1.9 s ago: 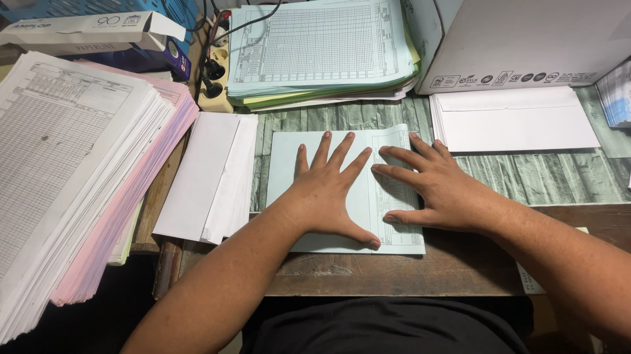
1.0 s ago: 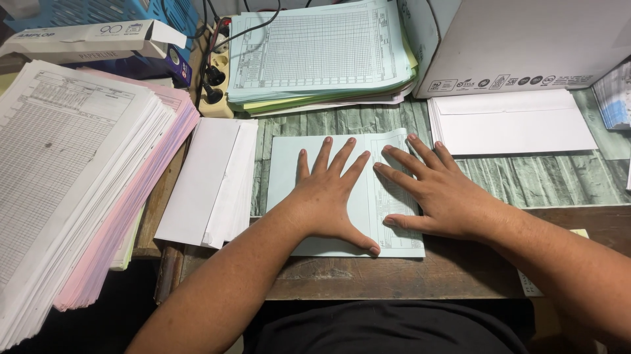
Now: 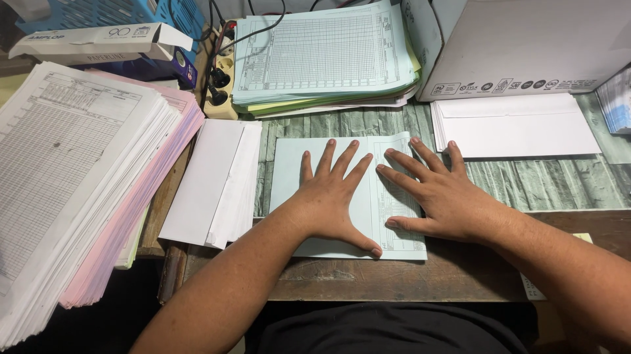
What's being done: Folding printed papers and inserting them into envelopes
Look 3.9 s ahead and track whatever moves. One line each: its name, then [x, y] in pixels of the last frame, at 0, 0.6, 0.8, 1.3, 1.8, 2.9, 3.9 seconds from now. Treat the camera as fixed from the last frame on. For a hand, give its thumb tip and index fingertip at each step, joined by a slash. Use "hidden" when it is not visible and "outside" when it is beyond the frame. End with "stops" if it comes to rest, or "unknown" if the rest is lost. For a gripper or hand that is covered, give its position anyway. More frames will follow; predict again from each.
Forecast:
right hand: [387, 225]/[381, 169] [384, 225]/[379, 170] [385, 226]/[379, 170] [384, 226]/[379, 171] [386, 226]/[381, 170] [385, 226]/[380, 170] [427, 328]/[398, 239]

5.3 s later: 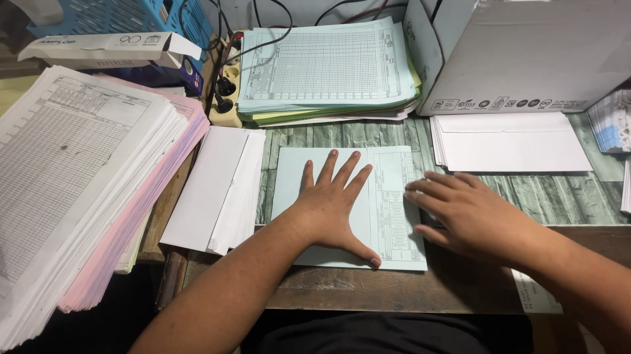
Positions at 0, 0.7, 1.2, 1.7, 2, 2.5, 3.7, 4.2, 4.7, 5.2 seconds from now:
light blue printed paper sheet: [350, 206] [352, 206] [361, 198] [385, 169] [367, 193] [379, 203] [360, 206] [354, 207] stops
left hand: [376, 268]/[369, 164] [385, 268]/[371, 162] [392, 237]/[362, 132] [350, 187]/[323, 106] [363, 195]/[361, 163] [373, 233]/[376, 180] [373, 221]/[368, 175] [360, 217]/[361, 171] [362, 216]/[360, 173] [363, 216]/[365, 179]
right hand: [413, 231]/[404, 192] [395, 190]/[397, 138] [410, 191]/[437, 127] [426, 200]/[422, 186] [423, 207]/[395, 198] [429, 196]/[435, 129] [383, 221]/[378, 179] [386, 231]/[380, 172] [388, 231]/[385, 170] [389, 232]/[385, 169]

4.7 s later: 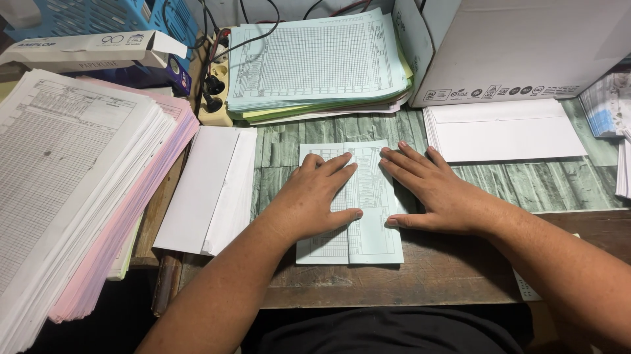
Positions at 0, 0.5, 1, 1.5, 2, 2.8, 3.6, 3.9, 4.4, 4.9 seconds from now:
light blue printed paper sheet: [348, 202] [348, 202] [348, 202] [347, 204] [347, 204] [347, 203] [351, 200] [382, 146] [358, 190] [367, 200]
left hand: [356, 212]/[353, 168] [357, 211]/[359, 174] [367, 230]/[360, 172] [370, 249]/[362, 168] [371, 249]/[362, 167] [371, 248]/[361, 169] [378, 251]/[357, 150] [370, 196]/[334, 115] [331, 139]/[330, 159] [360, 172]/[362, 175]
right hand: [383, 225]/[378, 164] [385, 226]/[378, 162] [385, 231]/[379, 163] [401, 287]/[382, 196] [397, 237]/[383, 175] [445, 349]/[412, 301] [392, 189]/[415, 121] [409, 168]/[413, 131] [408, 196]/[399, 202] [397, 202]/[389, 195]

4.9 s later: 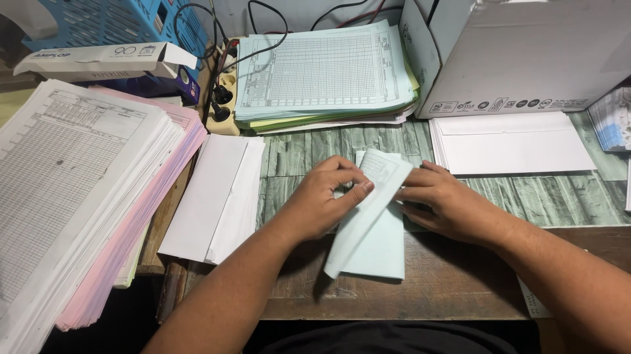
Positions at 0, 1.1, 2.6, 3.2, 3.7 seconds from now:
left hand: [367, 185]/[368, 187] [371, 220]/[372, 176] [372, 221]/[373, 176] [372, 256]/[356, 185] [387, 323]/[346, 303]
right hand: [403, 213]/[395, 206] [401, 216]/[397, 172] [392, 225]/[391, 156] [380, 237]/[378, 175] [385, 236]/[378, 172]

